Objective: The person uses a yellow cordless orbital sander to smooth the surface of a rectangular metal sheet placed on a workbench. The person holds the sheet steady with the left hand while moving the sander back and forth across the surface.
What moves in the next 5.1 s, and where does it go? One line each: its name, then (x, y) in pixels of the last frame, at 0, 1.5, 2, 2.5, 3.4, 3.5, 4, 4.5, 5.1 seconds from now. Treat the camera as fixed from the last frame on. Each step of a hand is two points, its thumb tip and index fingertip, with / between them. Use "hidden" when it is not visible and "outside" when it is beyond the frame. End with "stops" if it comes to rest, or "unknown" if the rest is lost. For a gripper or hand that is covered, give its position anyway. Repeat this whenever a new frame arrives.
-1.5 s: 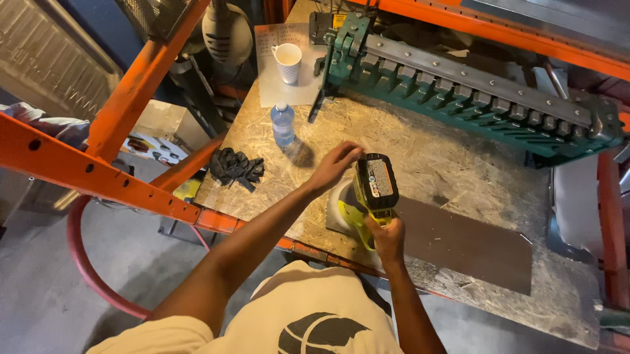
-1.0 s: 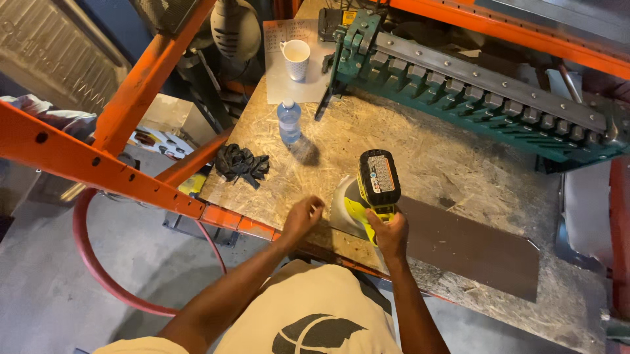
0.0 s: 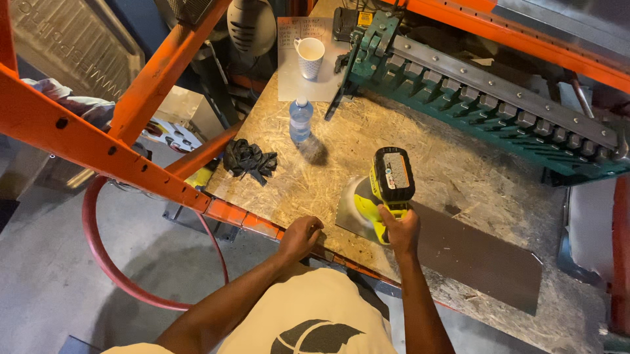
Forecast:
yellow cordless orbital sander: (383, 194) (388, 204) (396, 202) (382, 193) (375, 201) (370, 205) (380, 201) (389, 202) (401, 205)
left hand: (319, 232)/(321, 227) (322, 235)/(323, 228) (327, 237)/(337, 221) (324, 240)/(334, 220) (318, 237)/(324, 222) (317, 237)/(323, 221) (325, 227)/(332, 219) (327, 208)/(337, 193) (339, 214)/(347, 188)
right hand: (377, 207)/(383, 216) (379, 219)/(383, 228) (387, 210)/(390, 226) (375, 206)/(381, 217) (367, 213)/(372, 233) (366, 227)/(375, 223) (376, 214)/(379, 224) (380, 215)/(384, 223) (391, 218)/(396, 225)

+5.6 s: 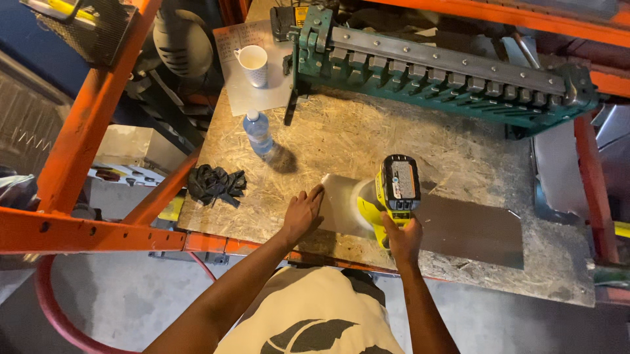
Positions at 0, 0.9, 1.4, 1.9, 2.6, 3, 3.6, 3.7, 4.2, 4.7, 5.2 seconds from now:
yellow cordless orbital sander: (390, 201) (391, 208) (403, 207) (426, 206) (426, 209) (447, 214) (454, 219) (457, 215) (467, 222) (471, 227) (475, 229)
left hand: (321, 220)/(323, 191) (324, 207)/(333, 197) (339, 228)/(342, 193) (353, 228)/(345, 194) stops
right hand: (383, 212)/(390, 219) (390, 226)/(399, 228) (401, 227)/(409, 225) (421, 221)/(429, 223) (425, 230)/(434, 217) (444, 233)/(447, 233) (452, 239)/(458, 237) (453, 230)/(459, 231) (464, 244)/(471, 241) (470, 248)/(478, 247) (475, 251)/(483, 252)

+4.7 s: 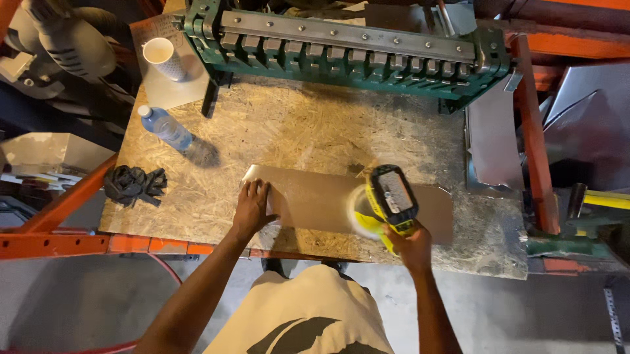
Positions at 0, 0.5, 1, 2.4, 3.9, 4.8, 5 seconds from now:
yellow cordless orbital sander: (384, 206) (388, 209) (403, 204) (432, 212) (464, 213) (464, 220) (471, 217)
right hand: (381, 229)/(392, 226) (386, 231)/(397, 231) (396, 220)/(406, 221) (428, 229)/(439, 234) (459, 226)/(467, 233) (466, 238)/(475, 243) (471, 229)/(480, 237)

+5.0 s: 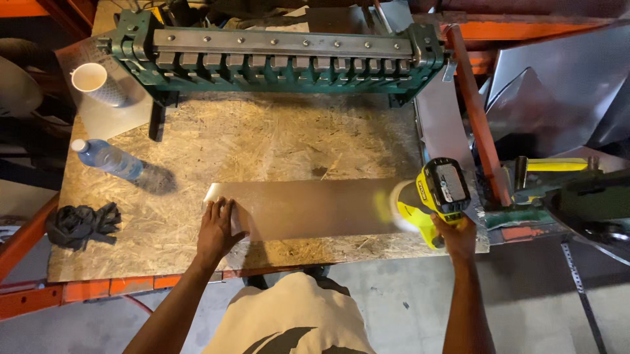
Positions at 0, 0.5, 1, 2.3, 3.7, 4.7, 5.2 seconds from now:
yellow cordless orbital sander: (432, 202) (428, 202) (415, 203) (409, 196) (380, 199) (374, 196) (366, 201)
right hand: (433, 213)/(442, 219) (425, 214)/(435, 225) (412, 214)/(424, 220) (407, 210)/(417, 214) (375, 215)/(387, 216) (373, 212)/(382, 216) (364, 217)/(373, 217)

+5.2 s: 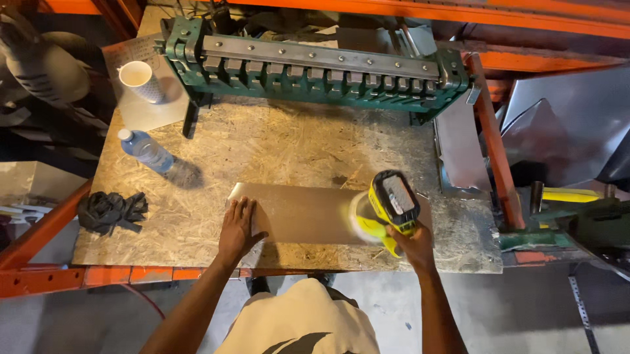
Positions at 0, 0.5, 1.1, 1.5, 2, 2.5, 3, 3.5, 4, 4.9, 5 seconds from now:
yellow cordless orbital sander: (387, 210) (380, 214) (375, 211) (363, 215) (357, 212) (356, 209) (348, 207) (342, 206) (342, 205) (322, 212) (328, 211)
left hand: (267, 237)/(254, 200) (267, 237)/(254, 200) (267, 237)/(253, 200) (266, 237)/(253, 201) (266, 237)/(253, 200) (265, 238)/(253, 201) (264, 237)/(252, 201) (263, 238)/(251, 201) (263, 238)/(252, 203) (248, 240)/(243, 209) (248, 241)/(243, 209)
right hand: (385, 226)/(393, 227) (380, 233)/(390, 228) (375, 227)/(385, 227) (367, 233)/(376, 226) (357, 233)/(367, 227) (352, 227)/(361, 228) (343, 225)/(354, 225) (339, 223)/(348, 223) (337, 224)/(347, 223) (323, 232)/(335, 232) (324, 229)/(338, 231)

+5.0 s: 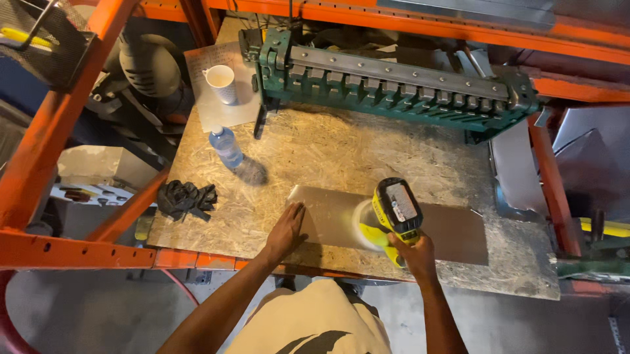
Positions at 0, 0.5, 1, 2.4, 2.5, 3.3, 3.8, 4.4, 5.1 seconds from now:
yellow cordless orbital sander: (390, 217) (378, 213) (368, 214) (330, 203) (327, 207) (319, 198) (316, 197) (315, 203) (318, 203)
left hand: (306, 240)/(304, 209) (289, 230)/(288, 205) (285, 230)/(286, 205) (283, 232)/(281, 204) (283, 232)/(281, 204) (271, 224)/(273, 208) (261, 228)/(264, 212) stops
right hand: (387, 234)/(398, 238) (376, 229)/(387, 227) (366, 231)/(375, 235) (330, 220)/(338, 224) (331, 222)/(339, 225) (319, 219)/(329, 209) (318, 214)/(325, 214) (316, 225)/(326, 219) (318, 222)/(327, 217)

